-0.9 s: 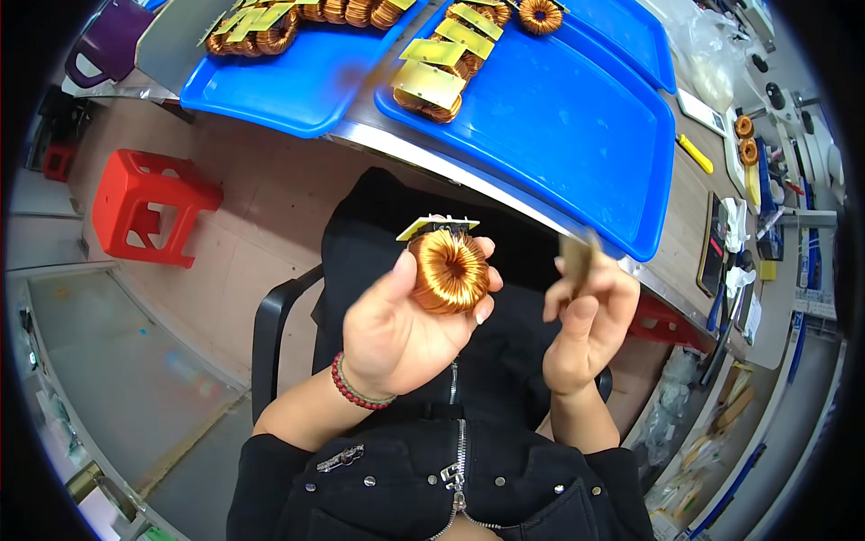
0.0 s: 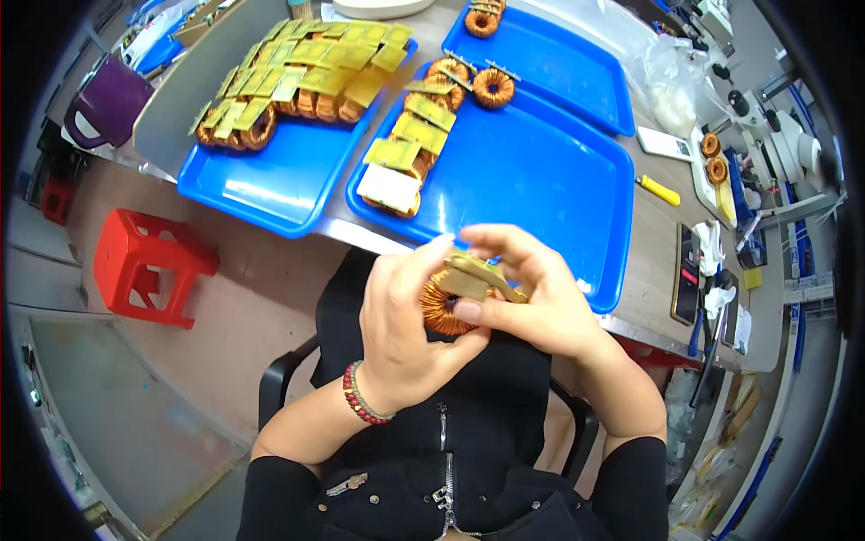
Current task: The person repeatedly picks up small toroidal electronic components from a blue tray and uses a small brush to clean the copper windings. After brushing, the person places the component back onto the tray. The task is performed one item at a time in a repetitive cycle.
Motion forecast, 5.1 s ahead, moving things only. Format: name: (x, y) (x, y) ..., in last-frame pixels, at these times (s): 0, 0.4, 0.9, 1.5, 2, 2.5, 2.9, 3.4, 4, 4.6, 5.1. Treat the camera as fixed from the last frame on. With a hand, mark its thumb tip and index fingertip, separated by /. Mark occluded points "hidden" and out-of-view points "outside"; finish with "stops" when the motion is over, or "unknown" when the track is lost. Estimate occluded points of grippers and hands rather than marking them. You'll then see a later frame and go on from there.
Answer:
small wooden brush: (487, 277) (517, 106) (488, 94) (432, 291) (513, 382) (518, 331) (478, 379) (465, 407) (462, 382) (500, 331) (486, 357)
copper toroidal coil with yellow board: (453, 298) (505, 121) (483, 106) stops
copper toroidal coil with yellow board: (257, 124) (257, 124) (262, 131) (354, 307) (417, 378) (420, 357) (423, 355) (409, 346) (418, 346) (405, 341) (414, 360)
left hand: (475, 317)/(438, 240) (339, 157)/(288, 91) (263, 149)/(276, 101) (367, 324)/(266, 230) (421, 384)/(372, 277) (376, 357)/(407, 295) (372, 348)/(413, 295) (351, 340)/(398, 286) (450, 360)/(386, 307) (428, 358)/(366, 277) (385, 335)/(427, 305)
right hand: (462, 312)/(463, 243) (501, 121)/(519, 104) (479, 110)/(514, 80) (452, 297)/(452, 305) (425, 421)/(436, 330) (506, 353)/(534, 321) (517, 357)/(517, 356) (477, 396)/(484, 386) (497, 366)/(512, 370) (521, 343)/(531, 347) (495, 356)/(513, 350)

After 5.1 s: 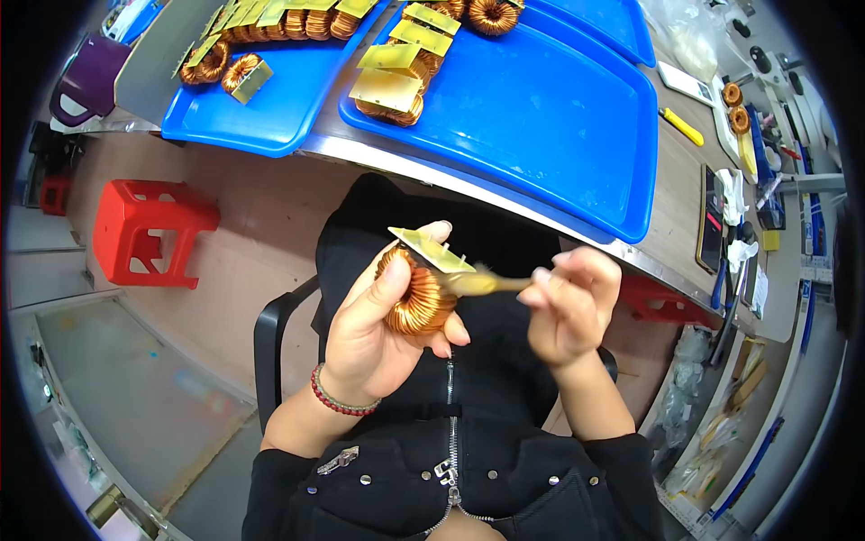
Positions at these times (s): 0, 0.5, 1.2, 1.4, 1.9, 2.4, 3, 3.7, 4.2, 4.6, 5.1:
small wooden brush: (503, 284) (528, 276) (489, 297) (493, 305) (511, 321) (481, 322) (571, 247) (553, 25) (489, 19) outside (527, 190)
copper toroidal coil with yellow board: (418, 287) (421, 250) (426, 258) (419, 255) (435, 262) (430, 277) (433, 274) (491, 51) (491, 32) stops
copper toroidal coil with yellow board: (246, 77) (246, 77) (246, 77) (246, 77) (246, 77) (246, 77) (246, 77) (246, 77) (268, 80) (267, 86) (378, 252)
left hand: (382, 256)/(433, 222) (362, 226)/(394, 191) (388, 278)/(403, 199) (370, 264)/(394, 198) (480, 295)/(415, 209) (457, 283)/(413, 243) (462, 283)/(367, 224) (361, 109)/(299, 40) (271, 115)/(260, 60) (288, 117)/(269, 51) (343, 272)/(371, 179)
right hand: (513, 284)/(534, 275) (549, 279)/(563, 274) (516, 306)/(533, 307) (514, 308)/(532, 305) (521, 327)/(545, 313) (501, 337)/(518, 327) (535, 300)/(540, 222) (504, 67)/(510, 39) (489, 43)/outside (529, 17)/outside (542, 202)/(558, 194)

